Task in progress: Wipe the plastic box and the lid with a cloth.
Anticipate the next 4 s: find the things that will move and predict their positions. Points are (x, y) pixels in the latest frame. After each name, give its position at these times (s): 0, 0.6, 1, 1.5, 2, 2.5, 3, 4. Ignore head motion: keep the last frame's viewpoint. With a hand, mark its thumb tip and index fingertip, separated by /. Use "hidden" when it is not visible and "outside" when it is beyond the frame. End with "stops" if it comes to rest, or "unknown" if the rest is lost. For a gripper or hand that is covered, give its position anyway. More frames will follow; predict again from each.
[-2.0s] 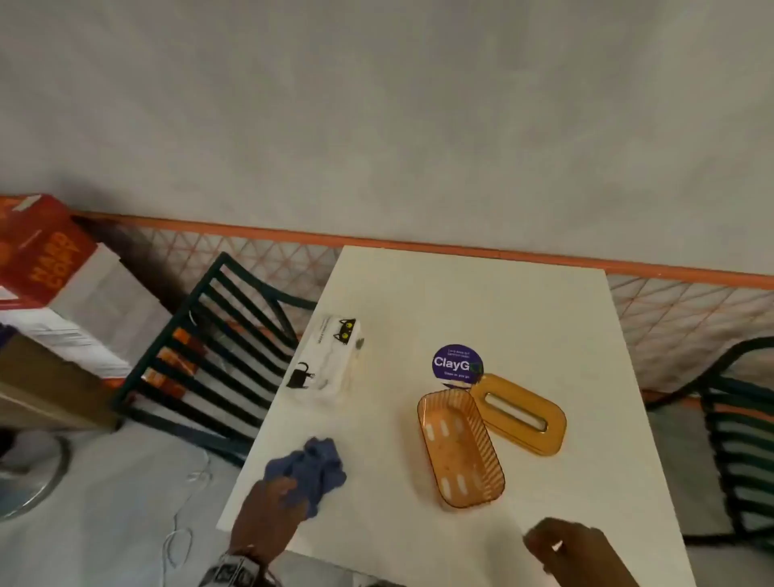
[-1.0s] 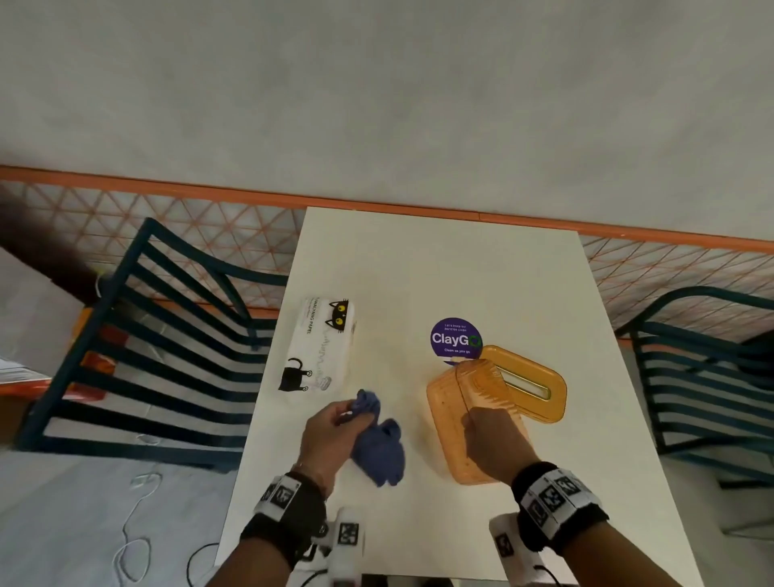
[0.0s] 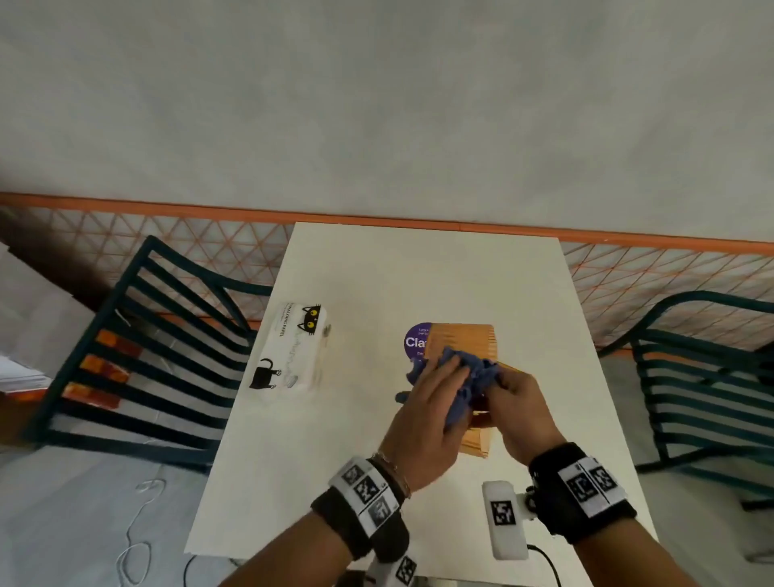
blue cloth: (460, 378) (435, 357) (454, 353) (451, 364) (410, 396) (379, 409) (346, 345) (378, 368)
orange translucent plastic box: (462, 381) (479, 349) (488, 340) (491, 347) (448, 388) (418, 415) (404, 428) (418, 422)
left hand: (465, 407)/(466, 362) (451, 369)/(444, 352) (465, 371)/(463, 355) (457, 372)/(451, 356) (396, 343)/(434, 365) (390, 365)/(410, 388) (351, 287)/(373, 352) (412, 384)/(384, 375)
right hand: (482, 383)/(461, 381) (486, 373)/(473, 359) (482, 370)/(470, 363) (503, 386)/(485, 375) (495, 383)/(469, 389) (461, 398)/(448, 420) (450, 413)/(438, 429) (457, 417)/(429, 432)

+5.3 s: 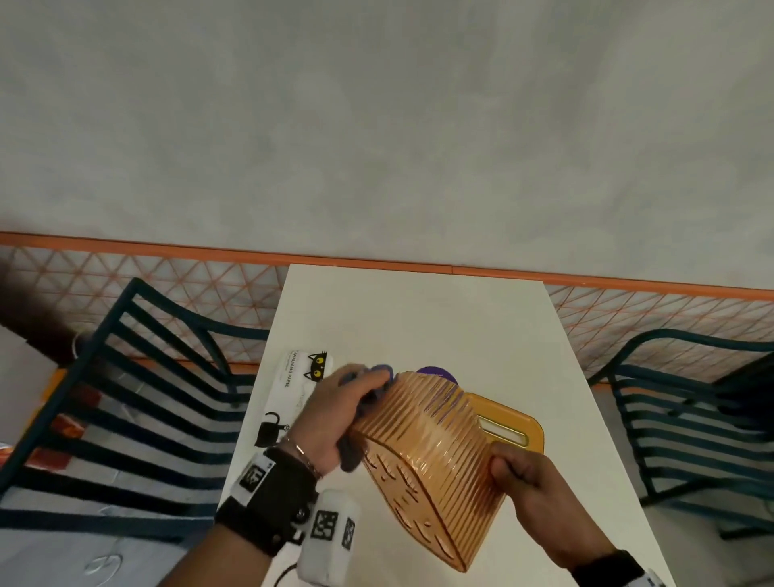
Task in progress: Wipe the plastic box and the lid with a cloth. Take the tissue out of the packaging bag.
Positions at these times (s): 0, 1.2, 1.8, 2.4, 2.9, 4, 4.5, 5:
blue cloth: (365, 397) (412, 550) outside (278, 566) stops
orange translucent plastic box: (429, 464) (487, 425) (463, 493) (401, 477) (393, 477) (383, 484) stops
clear cat-print tissue packaging bag: (294, 390) (294, 390) (294, 390) (294, 390) (294, 390) (255, 406) (246, 402) (281, 415)
left hand: (390, 371)/(384, 382) (426, 517)/(416, 518) (319, 566)/(324, 572) (353, 495)/(349, 480) (309, 467)/(304, 448) (215, 442)/(217, 445) (190, 434)/(203, 427) (234, 423)/(224, 417)
right hand: (483, 451)/(474, 482) (531, 453)/(504, 445) (497, 489)/(487, 510) (437, 514)/(411, 506) (390, 512)/(387, 498) (288, 371)/(277, 327) (289, 374)/(293, 381) (326, 389)/(327, 391)

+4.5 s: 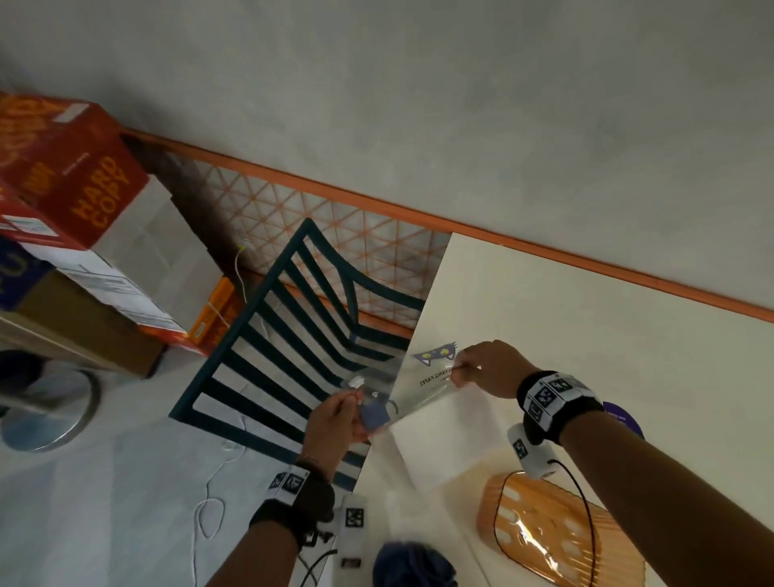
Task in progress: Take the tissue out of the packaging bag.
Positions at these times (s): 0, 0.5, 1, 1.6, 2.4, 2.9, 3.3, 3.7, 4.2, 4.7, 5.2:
clear cat-print tissue packaging bag: (409, 387) (441, 413) (459, 443) stops
white tissue stack: hidden hidden hidden hidden hidden (434, 435) (437, 439) (448, 441) (476, 405) (468, 416) (462, 429)
left hand: (352, 403)/(365, 400) (390, 402)/(382, 393) (409, 447)/(403, 440) (421, 458)/(408, 451) (427, 456)/(410, 446) (435, 470)/(414, 442) (434, 474)/(411, 450) (442, 474)/(431, 463) (483, 459)/(405, 368) (482, 462)/(472, 436) (469, 471)/(465, 437)
right hand: (459, 372)/(459, 379) (493, 399)/(493, 402) (501, 435)/(500, 415) (489, 442)/(508, 418) (488, 460)/(517, 432) (454, 469)/(433, 408) (444, 445)/(430, 418) (454, 461)/(435, 419) (481, 428)/(478, 393) (475, 462)/(492, 413) (461, 471)/(466, 432)

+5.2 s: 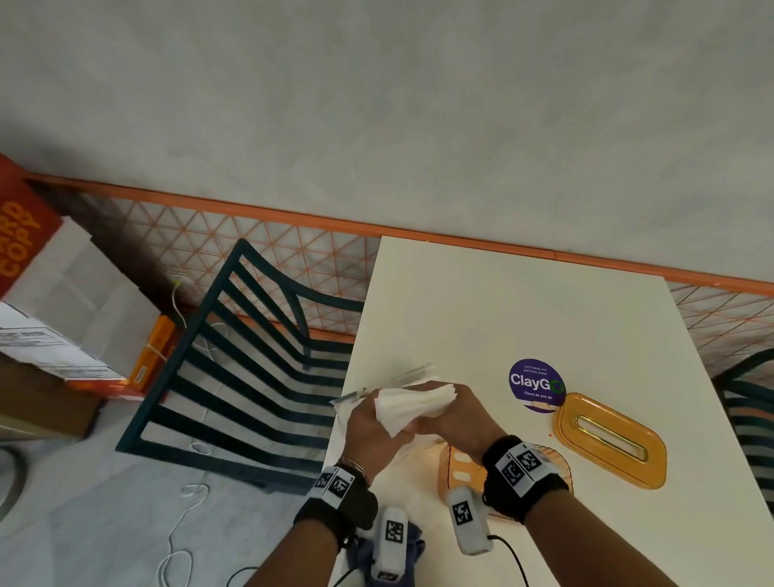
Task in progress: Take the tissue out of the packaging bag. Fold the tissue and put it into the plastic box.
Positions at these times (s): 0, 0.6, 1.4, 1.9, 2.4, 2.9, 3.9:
white tissue stack: (411, 405) (438, 387) (493, 481) (498, 484) (480, 483) stops
left hand: (414, 431)/(406, 401) (411, 391)/(406, 377) (479, 457)/(465, 426) (493, 475)/(495, 448) (436, 407)/(422, 382) (420, 417)/(402, 380) (397, 415)/(392, 386)
right hand: (404, 428)/(405, 395) (473, 377)/(477, 361) (547, 472)/(546, 465) (545, 468)/(542, 453) (518, 470)/(512, 451) (524, 456)/(512, 438) (405, 420)/(414, 365)

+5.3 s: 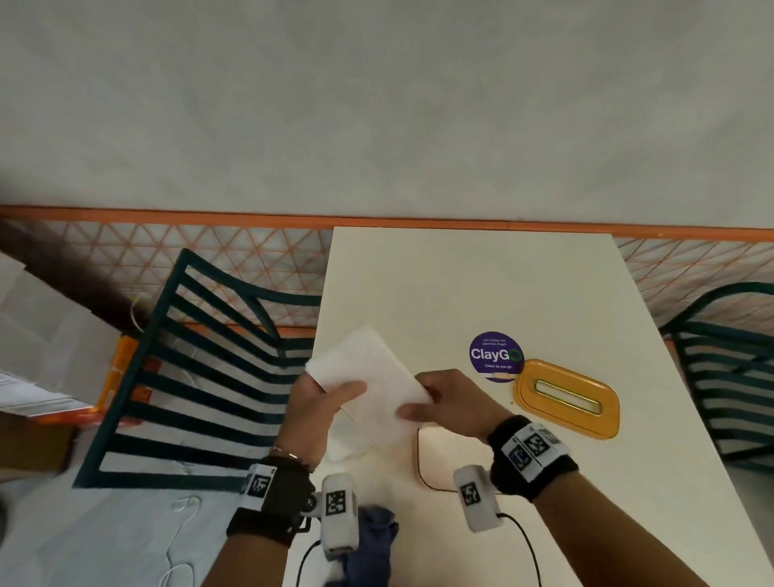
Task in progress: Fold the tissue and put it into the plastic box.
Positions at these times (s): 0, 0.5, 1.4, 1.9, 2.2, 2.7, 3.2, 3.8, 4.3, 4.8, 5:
white tissue stack: (369, 384) (478, 453) (488, 457) (472, 456) (472, 456) (472, 456) (472, 456) (472, 456) hidden hidden hidden
white tissue stack: hidden hidden hidden hidden hidden (369, 400) (357, 398) (392, 402) (477, 452) (470, 456) (474, 458)
left hand: (362, 389)/(349, 363) (451, 442)/(437, 440) (473, 456)/(473, 439) (392, 414)/(366, 386) (380, 423)/(350, 379) (374, 408)/(360, 399) (361, 431)/(354, 393) (376, 393)/(366, 380) (454, 452)/(447, 450) (444, 452)/(430, 422) (449, 452)/(435, 420)
right hand: (399, 413)/(415, 410) (504, 451)/(509, 440) (514, 442)/(507, 417) (527, 436)/(530, 436) (527, 437)/(530, 434) (471, 417)/(488, 387) (373, 422)/(368, 386) (415, 422)/(421, 420) (509, 439)/(516, 441) (500, 443)/(510, 428) (510, 444)/(521, 429)

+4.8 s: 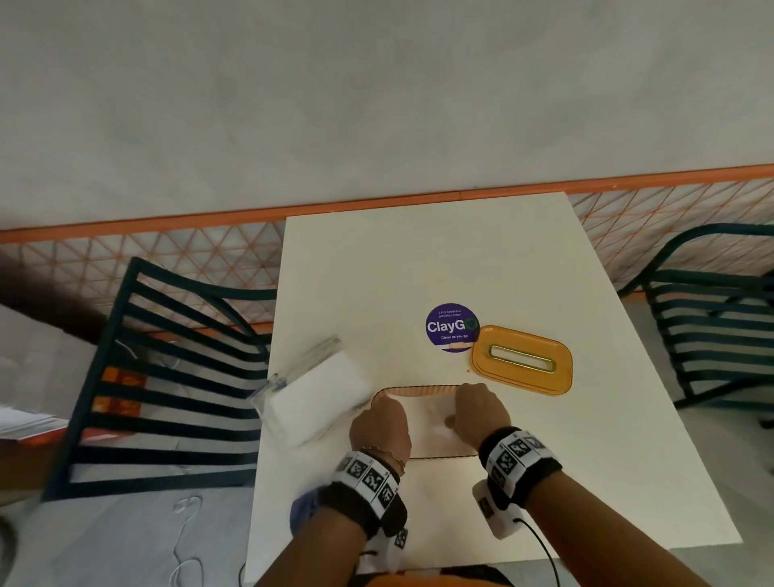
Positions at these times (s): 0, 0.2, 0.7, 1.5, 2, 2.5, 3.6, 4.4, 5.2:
white tissue stack: hidden hidden hidden hidden (314, 382) (299, 378) (417, 410) (430, 425) (423, 427)
left hand: (395, 425)/(382, 398) (398, 425)/(385, 396) (466, 438)/(455, 422) (326, 406)/(302, 370) (307, 392)/(303, 375) (305, 402)/(296, 374) (410, 413)/(400, 401) (392, 422)/(383, 400) (333, 405)/(308, 369)
right hand: (449, 411)/(459, 395) (458, 411)/(469, 395) (491, 411)/(485, 410) (474, 392)/(473, 385) (351, 409)/(371, 361) (309, 394)/(299, 366) (445, 402)/(446, 390) (464, 406)/(465, 396) (481, 416)/(463, 387)

